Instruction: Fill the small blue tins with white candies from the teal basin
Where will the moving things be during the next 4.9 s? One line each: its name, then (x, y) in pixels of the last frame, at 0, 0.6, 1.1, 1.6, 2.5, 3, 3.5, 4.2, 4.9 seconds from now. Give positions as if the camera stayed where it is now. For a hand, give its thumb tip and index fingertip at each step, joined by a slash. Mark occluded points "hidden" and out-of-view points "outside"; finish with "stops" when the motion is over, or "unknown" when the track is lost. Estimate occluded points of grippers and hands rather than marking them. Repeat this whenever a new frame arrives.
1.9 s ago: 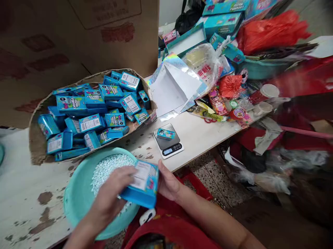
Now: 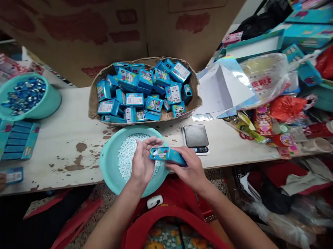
small blue candy tin: (166, 155) (151, 157) (189, 141) (205, 133) (210, 133) (203, 130) (74, 150) (71, 149) (71, 149)
small blue candy tin: hidden hidden (181, 157) (181, 157) (181, 157) (181, 157) (182, 157) (158, 161) (147, 163)
left hand: (141, 140)/(155, 140) (130, 145)/(137, 147) (140, 142)/(143, 143) (148, 143)/(150, 142) (189, 130)/(187, 135) (196, 135)/(193, 133) (75, 150)/(71, 157) (151, 169)/(143, 164) (131, 154)/(130, 153)
right hand: (166, 163)/(169, 151) (155, 164)/(158, 153) (187, 147)/(192, 142) (200, 139)/(205, 131) (221, 165)/(222, 163) (199, 166)/(204, 157) (179, 160)/(184, 154) (153, 165)/(159, 155) (145, 167)/(145, 160)

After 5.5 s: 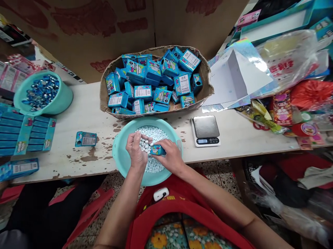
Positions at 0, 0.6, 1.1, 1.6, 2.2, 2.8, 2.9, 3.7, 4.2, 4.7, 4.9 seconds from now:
small blue candy tin: (158, 150) (155, 148) (156, 145) (168, 137) (158, 143) (155, 148) (157, 150) (159, 150) (161, 148) (182, 135) (210, 122)
left hand: (140, 132)/(141, 136) (139, 131)/(140, 131) (138, 131)/(142, 131) (172, 150)/(170, 143) (147, 145)/(147, 147) (137, 131)/(138, 135) (138, 130)/(140, 136) (141, 128)/(145, 136) (136, 127)/(140, 133) (147, 110)/(144, 106) (159, 109)/(164, 100)
right hand: (153, 154)/(153, 145) (153, 151)/(154, 143) (153, 149)/(155, 141) (166, 140)/(171, 132) (158, 147)/(159, 139) (152, 152)/(154, 145) (153, 152)/(154, 144) (156, 152)/(158, 143) (159, 152)/(162, 141) (186, 139)/(190, 129) (213, 123)/(217, 118)

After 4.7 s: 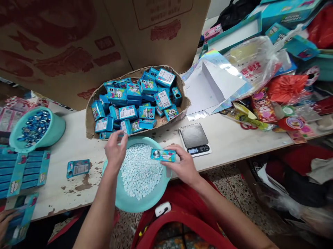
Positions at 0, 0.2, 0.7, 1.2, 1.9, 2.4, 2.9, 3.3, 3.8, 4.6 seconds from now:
small blue candy tin: (163, 155) (193, 135) (199, 135) stops
small blue candy tin: (147, 124) (147, 123) (142, 119) (148, 160) (152, 168) (153, 163) (141, 175) (141, 174) (142, 174) (149, 165)
left hand: (126, 136)/(125, 131) (143, 129)/(147, 119) (139, 126)/(136, 119) (144, 171)/(147, 164) (154, 180)/(146, 175) (138, 169)/(137, 169) (118, 165)/(119, 164) (116, 163)/(120, 167) (119, 163)/(122, 166) (127, 159)/(130, 159)
right hand: (163, 162)/(166, 151) (191, 139)/(196, 131) (200, 142)/(212, 131) (156, 175)/(162, 153) (149, 175)/(153, 163) (148, 170)/(152, 161) (136, 181)/(136, 171) (136, 181)/(136, 171) (137, 180)/(137, 171) (144, 173)/(146, 162)

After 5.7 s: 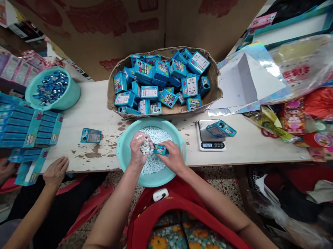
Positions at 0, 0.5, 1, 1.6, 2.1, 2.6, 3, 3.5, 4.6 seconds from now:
small blue candy tin: (221, 129) (221, 129) (221, 129) (221, 129) (221, 129) (221, 129) (221, 129) (221, 129) (229, 130)
small blue candy tin: (160, 149) (161, 150) (162, 152) (164, 151) (182, 156) (230, 165) (241, 166) (242, 168) (231, 163)
left hand: (145, 137)/(145, 139) (143, 132)/(145, 139) (148, 131)/(150, 139) (146, 129)/(153, 140) (157, 142)/(155, 145) (211, 131)/(210, 133) (229, 121)/(233, 122) (224, 114)/(225, 113) (231, 132)/(236, 126)
right hand: (157, 153)/(158, 145) (156, 156)/(158, 146) (159, 156)/(161, 147) (162, 156)/(164, 146) (183, 162)/(188, 150) (231, 170)/(235, 162) (244, 170)/(247, 164) (246, 171)/(247, 165) (232, 165)/(234, 160)

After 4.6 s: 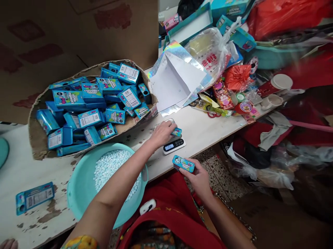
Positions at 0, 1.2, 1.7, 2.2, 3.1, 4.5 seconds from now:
small blue candy tin: (175, 132) (99, 194) (89, 204) (24, 206) (8, 218) hidden
small blue candy tin: (184, 164) (145, 166) (145, 166) (145, 166) (121, 182) (170, 133)
small blue candy tin: (60, 139) (60, 139) (60, 139) (60, 139) (60, 139) (56, 133)
left hand: (174, 135)/(176, 127) (79, 184)/(92, 181) (90, 194)/(94, 178) (42, 199)/(24, 208) (120, 191)/(120, 191) (56, 141)/(40, 138)
right hand: (182, 169)/(185, 161) (108, 196)/(114, 183) (106, 201)/(112, 186) (151, 171)/(159, 152) (113, 192)/(114, 181) (166, 136)/(175, 126)

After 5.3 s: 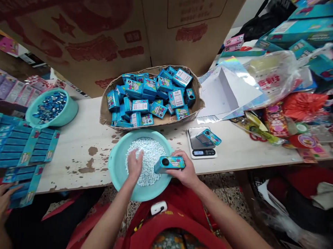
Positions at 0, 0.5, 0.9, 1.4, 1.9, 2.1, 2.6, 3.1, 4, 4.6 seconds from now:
small blue candy tin: (170, 164) (166, 156) (163, 155) (148, 167) (150, 165) (152, 163) (153, 164) (152, 161) (154, 159) (151, 165)
left hand: (144, 153)/(142, 150) (166, 170)/(166, 167) (150, 178)/(147, 179) (129, 154)/(131, 156) (131, 149)/(134, 155) (131, 148)/(133, 155) (135, 148)/(139, 154) (134, 151)/(141, 152) (146, 165)/(148, 166) (131, 150)/(132, 153)
right hand: (165, 171)/(172, 159) (162, 160)/(172, 153) (159, 159)/(167, 152) (144, 172)/(146, 164) (145, 170)/(146, 162) (145, 170)/(147, 161) (150, 169)/(150, 161) (149, 166)/(151, 158) (152, 162)/(156, 155) (146, 171)/(148, 163)

